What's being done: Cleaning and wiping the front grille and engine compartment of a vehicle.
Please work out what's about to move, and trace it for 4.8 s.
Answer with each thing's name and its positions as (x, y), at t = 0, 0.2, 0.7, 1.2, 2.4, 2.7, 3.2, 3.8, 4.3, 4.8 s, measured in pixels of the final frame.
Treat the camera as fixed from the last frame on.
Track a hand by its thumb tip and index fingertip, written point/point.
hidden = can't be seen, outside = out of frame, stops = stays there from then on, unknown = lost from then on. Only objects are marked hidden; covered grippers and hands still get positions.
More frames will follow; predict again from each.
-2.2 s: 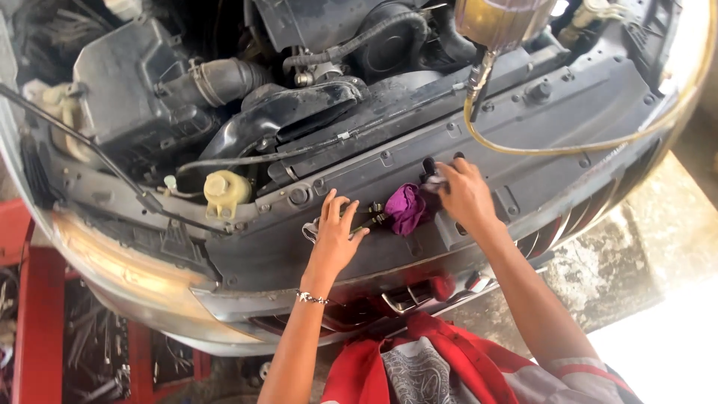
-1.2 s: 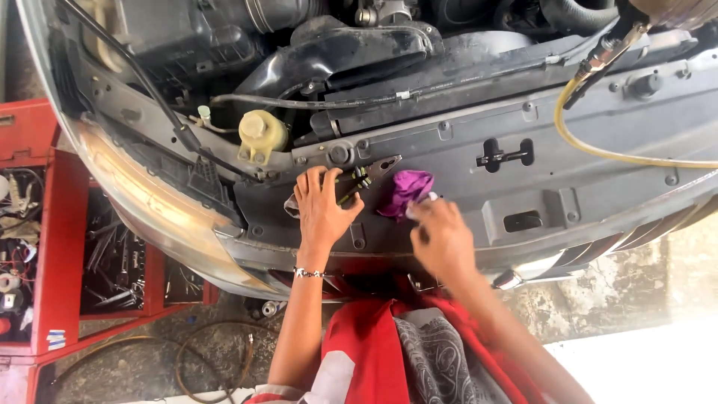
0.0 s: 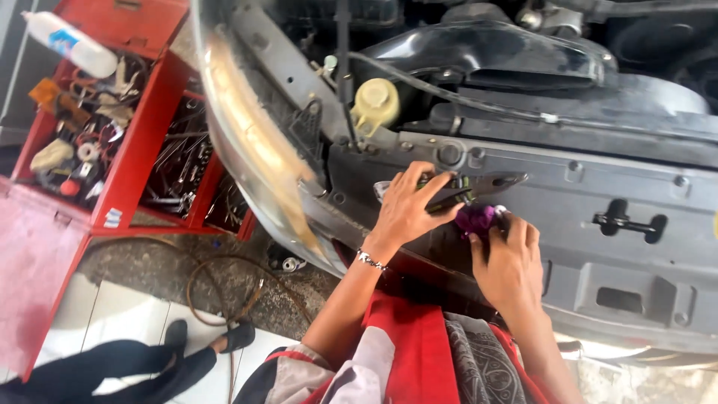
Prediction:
purple rag: (476, 219) (509, 230) (591, 256) (463, 220) (534, 241) (588, 242) (578, 236) (610, 254) (518, 227) (515, 224)
pliers with green and black handles: (464, 189) (456, 179) (435, 181) (437, 186) (437, 188) (458, 200) (483, 197) (491, 198) (489, 198) (503, 197)
crumpled whitish rag: (383, 190) (379, 190) hidden hidden (374, 182) (398, 181) (466, 190) (463, 193) (452, 191) (459, 186)
gray and black cloth: (499, 215) (532, 225) (613, 248) hidden hidden hidden hidden (617, 291) (539, 264) (640, 255)
left hand: (455, 207)/(447, 175) (456, 201)/(442, 169) (438, 199)/(426, 167) (441, 201)/(422, 170) (442, 205)/(425, 173) (449, 213)/(440, 183) (460, 211)/(451, 186) (462, 212)/(455, 187) (459, 210)/(449, 185) (460, 194)/(461, 183)
right hand: (473, 237)/(488, 225) (445, 230)/(449, 222) (581, 262)/(606, 252) (466, 226)/(470, 218) (550, 248)/(559, 236) (579, 247)/(600, 244) (583, 244)/(591, 233) (644, 246)/(607, 235) (538, 239)/(568, 212) (633, 269)/(652, 244)

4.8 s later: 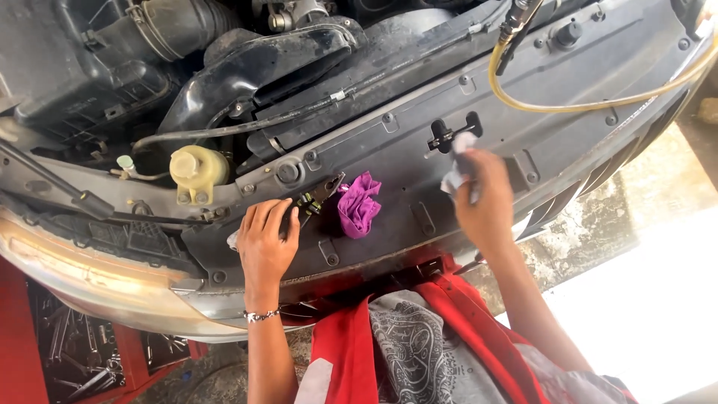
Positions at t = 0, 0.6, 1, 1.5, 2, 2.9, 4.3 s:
crumpled whitish rag: (233, 240) (247, 229) stops
gray and black cloth: (461, 168) (449, 193) (455, 213) (454, 216) (425, 245) (428, 251) (500, 231)
left hand: (295, 209)/(287, 201) (377, 239)/(371, 219) (379, 236)/(372, 219) (374, 233)/(370, 218) (375, 232)/(373, 217) (377, 229)/(377, 216) (378, 227)/(379, 214)
right hand: (464, 182)/(462, 156) (423, 226)/(437, 193) (426, 244)/(463, 193) (428, 246)/(459, 196) (404, 276)/(424, 222) (417, 277)/(444, 227) (479, 246)/(515, 219)

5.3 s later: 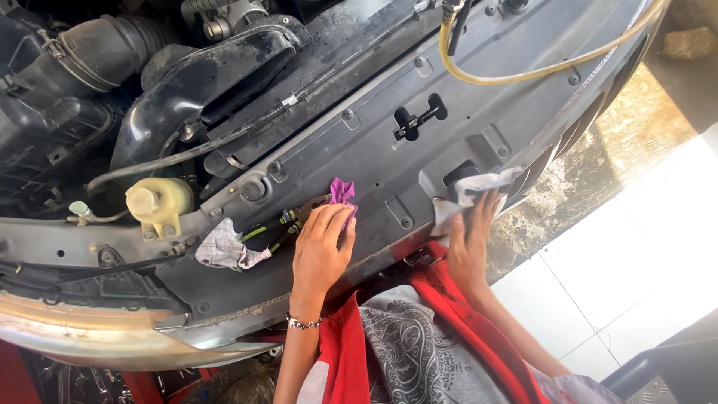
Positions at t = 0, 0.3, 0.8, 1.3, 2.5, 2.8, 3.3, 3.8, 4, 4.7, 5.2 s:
purple rag: (341, 196) (340, 195) (339, 195) (339, 193) (346, 193) (342, 192) (331, 192) (305, 231) (292, 240) (224, 279) (190, 286)
gray and black cloth: (471, 194) (518, 151) (512, 132) (506, 156) (558, 83) (512, 156) (512, 133) (416, 232) (341, 238) (279, 285) (222, 312)
left hand: (354, 222)/(350, 211) (352, 220)/(348, 209) (351, 219)/(348, 208) (351, 218)/(349, 205) (355, 216)/(353, 203) (353, 215)/(351, 203) (339, 216)/(337, 206) (316, 265)/(313, 255) (301, 273)/(297, 262) (198, 295)/(193, 288) (197, 302)/(189, 292)
right hand: (459, 214)/(489, 185) (498, 161)/(532, 142) (494, 147)/(529, 122) (477, 173)/(512, 146) (543, 87)/(567, 71) (489, 161)/(524, 139) (504, 138)/(530, 130) (411, 241)/(421, 226) (354, 260)/(351, 250) (306, 304)/(293, 298) (268, 343)/(244, 335)

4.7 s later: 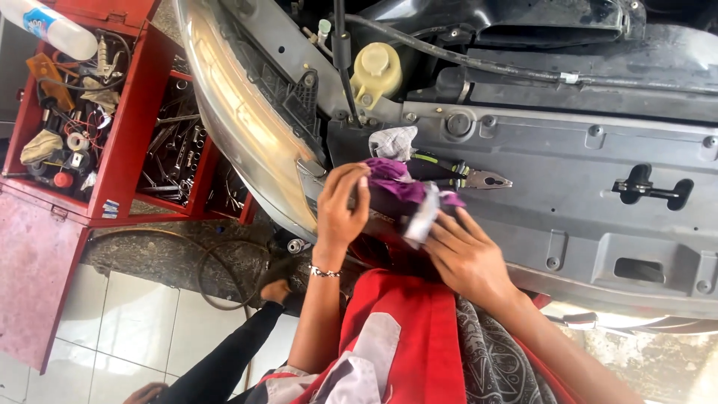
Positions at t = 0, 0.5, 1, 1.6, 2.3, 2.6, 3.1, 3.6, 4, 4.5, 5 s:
purple rag: (395, 181) (365, 167) (357, 160) (365, 160) (388, 175) (389, 177) (377, 185) (425, 193) (376, 181) (374, 184) (333, 171)
crumpled whitish rag: (393, 144) (393, 144) (393, 144) (393, 144) (393, 144) (393, 144) (393, 144) (421, 167) (444, 169) stops
gray and black cloth: (422, 217) (358, 203) (302, 192) (318, 201) (311, 199) (312, 192) (396, 243) (460, 231) (471, 234) stops
left hand: (366, 179)/(368, 170) (361, 183)/(360, 170) (387, 189)/(368, 167) (394, 193)/(381, 166) (400, 196)/(389, 176) (401, 190)/(396, 174) (383, 197)/(381, 178) (425, 207)/(425, 187) (377, 201)/(378, 188) (412, 215)/(397, 203) (333, 181)/(323, 177)
right hand: (434, 249)/(427, 236) (372, 254)/(357, 233) (330, 239)/(308, 211) (346, 254)/(325, 222) (352, 263)/(331, 228) (348, 264)/(333, 231) (422, 279)/(409, 257) (479, 247)/(487, 226) (497, 231)/(505, 226) (493, 231)/(506, 229) (498, 235)/(509, 229)

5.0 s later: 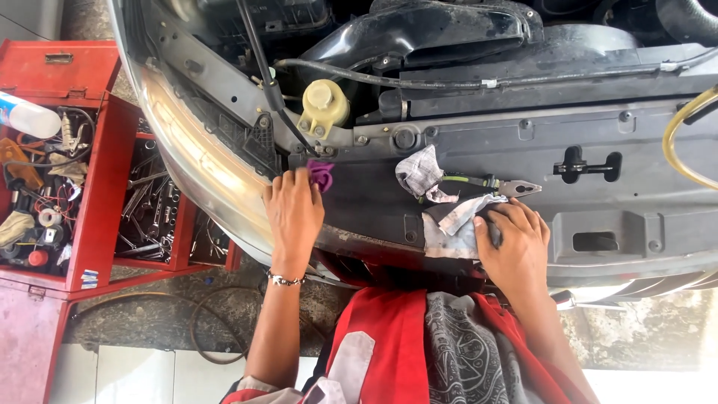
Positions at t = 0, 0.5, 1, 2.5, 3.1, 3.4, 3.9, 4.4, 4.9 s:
purple rag: (317, 176) (358, 188) (349, 185) (343, 189) (396, 186) (411, 190) (450, 197) (490, 217) (545, 183)
pliers with green and black handles: (492, 187) (492, 187) (492, 187) (555, 194) (586, 191) stops
gray and black cloth: (457, 226) (456, 228) (433, 225) (550, 225) (527, 215) (515, 202) (538, 211) (691, 204) (640, 200)
left hand: (318, 186)/(309, 183) (383, 202)/(384, 197) (344, 191)/(344, 178) (363, 201)/(352, 198) (404, 196)/(397, 190) (424, 195)/(420, 188) (461, 206)/(458, 196) (479, 226)/(484, 213) (531, 190)/(537, 179)
right hand: (478, 222)/(489, 216) (462, 232)/(478, 217) (438, 241)/(451, 224) (534, 228)/(544, 217) (495, 226)/(506, 210) (482, 218)/(501, 207) (500, 225)/(507, 218) (709, 209)/outside (621, 215)/(636, 204)

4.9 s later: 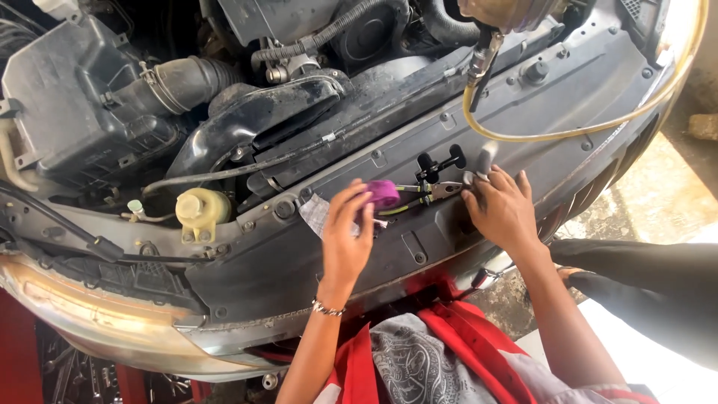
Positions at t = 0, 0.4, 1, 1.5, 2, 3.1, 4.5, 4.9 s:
purple rag: (379, 196) (349, 221) (229, 272) (215, 277) (244, 280) (319, 267) (337, 222) (319, 217)
crumpled whitish rag: (319, 213) (336, 208) (333, 232) stops
gray and black cloth: (480, 171) (398, 224) (294, 263) (293, 259) (297, 280) (326, 300) (374, 188) (369, 193)
left hand: (372, 207)/(370, 196) (357, 240)/(355, 230) (234, 280)/(232, 271) (218, 282)/(215, 280) (266, 282)/(248, 280) (315, 268)/(308, 263) (330, 232)/(325, 214) (334, 231)/(310, 204)
right hand: (472, 189)/(481, 175) (400, 232)/(408, 203) (303, 266)/(303, 251) (285, 266)/(299, 261) (298, 292)/(298, 282) (347, 312)/(325, 294) (371, 209)/(359, 189) (368, 216)/(359, 194)

